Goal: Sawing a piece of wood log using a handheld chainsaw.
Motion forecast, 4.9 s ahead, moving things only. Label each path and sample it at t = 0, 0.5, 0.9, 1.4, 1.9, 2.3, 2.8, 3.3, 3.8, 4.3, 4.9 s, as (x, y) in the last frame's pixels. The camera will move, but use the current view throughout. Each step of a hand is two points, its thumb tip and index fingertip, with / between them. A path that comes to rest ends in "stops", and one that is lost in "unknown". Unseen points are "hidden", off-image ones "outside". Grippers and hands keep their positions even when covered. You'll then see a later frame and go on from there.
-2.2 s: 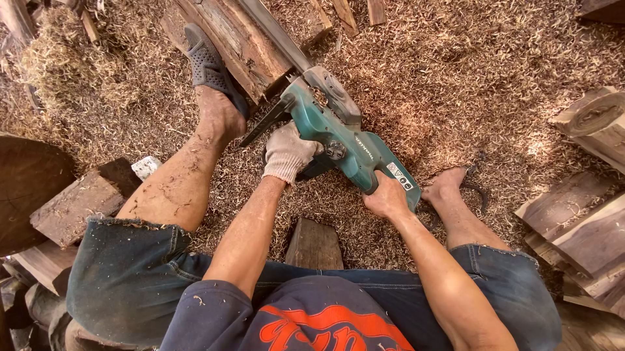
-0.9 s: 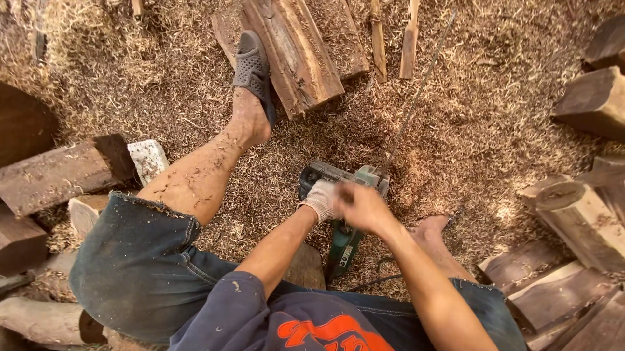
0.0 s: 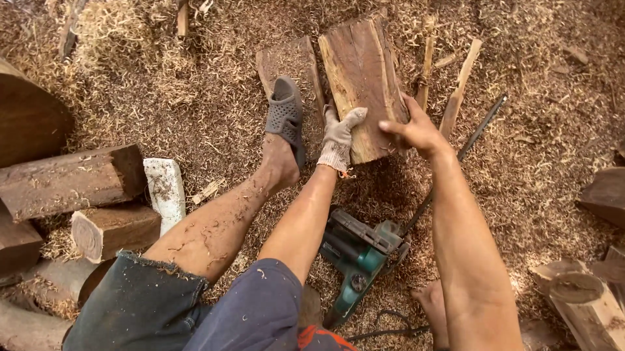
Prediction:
teal electric chainsaw: (366, 255) (366, 255) (366, 255) (391, 240) (397, 231) (378, 199) (376, 200) (377, 198) (379, 191) stops
short brown wood log: (361, 88) (349, 101) (336, 91) (373, 94) stops
left hand: (338, 106)/(343, 115) (360, 122)/(313, 115) (349, 122)/(310, 109) (401, 246)/(377, 217) (414, 236)/(383, 232) (381, 186)/(372, 188) (386, 185)/(366, 192) (384, 177)/(365, 185) (382, 168)/(366, 172) (383, 165)/(357, 180) (357, 161)/(361, 151)
right hand: (379, 130)/(395, 101) (362, 137)/(390, 114) (398, 283)/(411, 255) (392, 267)/(412, 243) (381, 300)/(394, 285) (380, 260)/(399, 246) (377, 260)/(392, 249) (376, 260)/(392, 248) (374, 257)/(392, 244) (373, 257)/(392, 245) (372, 259)/(393, 251)

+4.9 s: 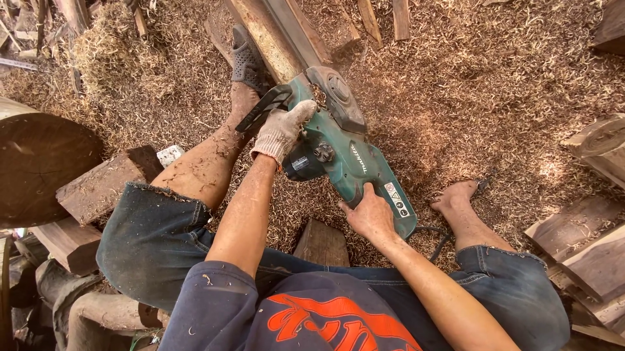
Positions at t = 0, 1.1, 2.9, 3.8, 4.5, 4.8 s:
teal electric chainsaw: (332, 138) (329, 137) (353, 140) (315, 146) (317, 138) (318, 139)
left hand: (301, 116)/(308, 107) (295, 118)/(292, 125) (326, 102)/(344, 95) (316, 99)/(318, 104) (312, 99)/(298, 127) (313, 99)/(298, 127)
right hand: (340, 205)/(363, 193) (330, 209)/(356, 196) (357, 208)/(382, 200) (333, 204)/(356, 193) (343, 197)/(355, 181) (345, 196)/(356, 180)

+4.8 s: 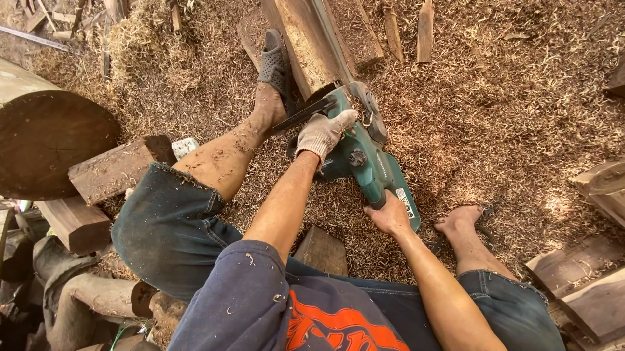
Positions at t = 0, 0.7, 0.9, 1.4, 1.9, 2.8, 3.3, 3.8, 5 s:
teal electric chainsaw: (359, 148) (361, 152) (361, 153) (363, 151) (369, 179) (340, 199) (340, 199) (340, 199) (387, 197)
short brown wood log: (308, 44) (308, 44) (308, 44) (308, 44) (308, 44) (306, 42) (342, 35) (296, 50) (329, 57)
left hand: (357, 112)/(333, 136) (361, 118)/(336, 141) (360, 120)/(337, 141) (359, 119)/(343, 139) (381, 168)/(354, 171) (305, 101)/(295, 99) (352, 60)/(330, 67) (312, 73)/(281, 82) (391, 203)/(379, 192)
right hand: (365, 210)/(376, 196) (366, 213)/(379, 200) (366, 214)/(379, 201) (366, 213)/(379, 199) (355, 265)/(375, 256) (311, 106)/(348, 61) (360, 71)/(393, 38) (326, 88)/(352, 69) (382, 241)/(400, 219)

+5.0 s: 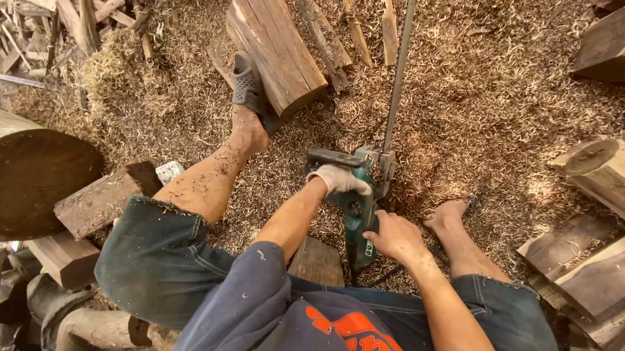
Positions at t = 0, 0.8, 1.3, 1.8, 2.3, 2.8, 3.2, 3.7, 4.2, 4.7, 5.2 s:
teal electric chainsaw: (361, 190) (335, 155) (334, 152) (334, 149) (332, 148) (331, 146) (330, 146) (334, 145) (336, 144) (340, 142) (341, 138)
left hand: (369, 195)/(358, 184) (331, 138)/(324, 150) (332, 132)/(310, 152) (329, 123)/(319, 142) (327, 121)/(311, 139) (321, 117)/(311, 129) (319, 126)/(309, 128) (315, 151)/(296, 128) (317, 150)/(305, 133) (319, 146)/(311, 130) (317, 145)/(310, 131)
right hand: (364, 233)/(380, 210) (351, 212)/(369, 199) (353, 211)/(366, 198) (352, 210)/(365, 197) (350, 209)/(362, 198) (343, 210)/(360, 199) (338, 211)/(359, 202) stops

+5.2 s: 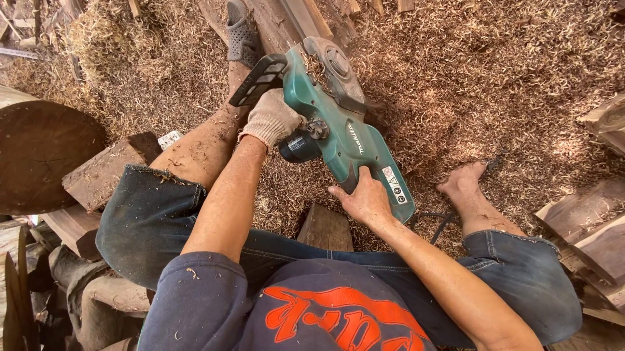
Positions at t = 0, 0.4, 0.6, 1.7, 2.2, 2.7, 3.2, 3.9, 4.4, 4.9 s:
teal electric chainsaw: (326, 115) (326, 114) (328, 113) (330, 111) (341, 111) (347, 114) (339, 118) (342, 121) stops
left hand: (305, 124)/(297, 108) (305, 121)/(295, 105) (306, 119)/(293, 103) (297, 110)/(295, 105) (321, 120)/(304, 102) (332, 125)/(314, 108) (312, 125)/(299, 108) (325, 132)/(311, 117) (325, 136)/(306, 122) (327, 138)/(311, 124)
right hand: (330, 190)/(356, 181) (328, 190)/(355, 182) (325, 192)/(356, 180) (320, 201)/(358, 172) (346, 185)/(370, 173) (357, 182)/(372, 167) (338, 191)/(361, 181) (359, 192)/(371, 176) stops

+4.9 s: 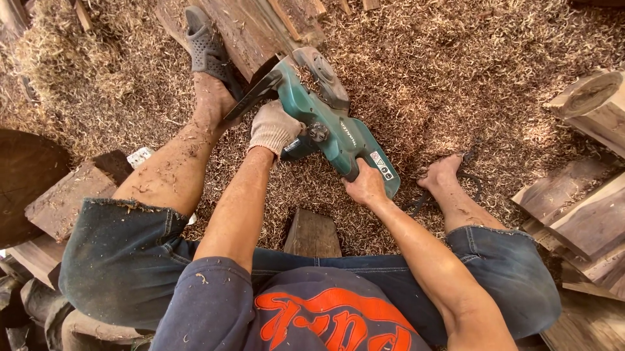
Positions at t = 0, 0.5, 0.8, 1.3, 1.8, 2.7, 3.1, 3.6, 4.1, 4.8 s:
teal electric chainsaw: (320, 117) (325, 119) (330, 130) (352, 154) (336, 170) stops
short brown wood log: (246, 34) (246, 34) (246, 34) (246, 34) (237, 8) (229, 22) (220, 4) outside outside outside
bunch of thin wood offcut strips: (342, 8) (342, 8) (342, 8) (342, 8) (342, 8) (342, 8) (342, 8) outside outside outside
left hand: (306, 133)/(290, 120) (311, 131)/(295, 114) (318, 135)/(300, 118) (343, 167)/(337, 160) (229, 64)/(228, 62) outside outside outside outside outside
right hand: (344, 183)/(355, 167) (346, 184)/(356, 168) (346, 199)/(361, 171) (323, 184)/(330, 164) (249, 27)/outside (260, 66)/outside (265, 35)/outside (299, 25)/outside (333, 14)/outside outside

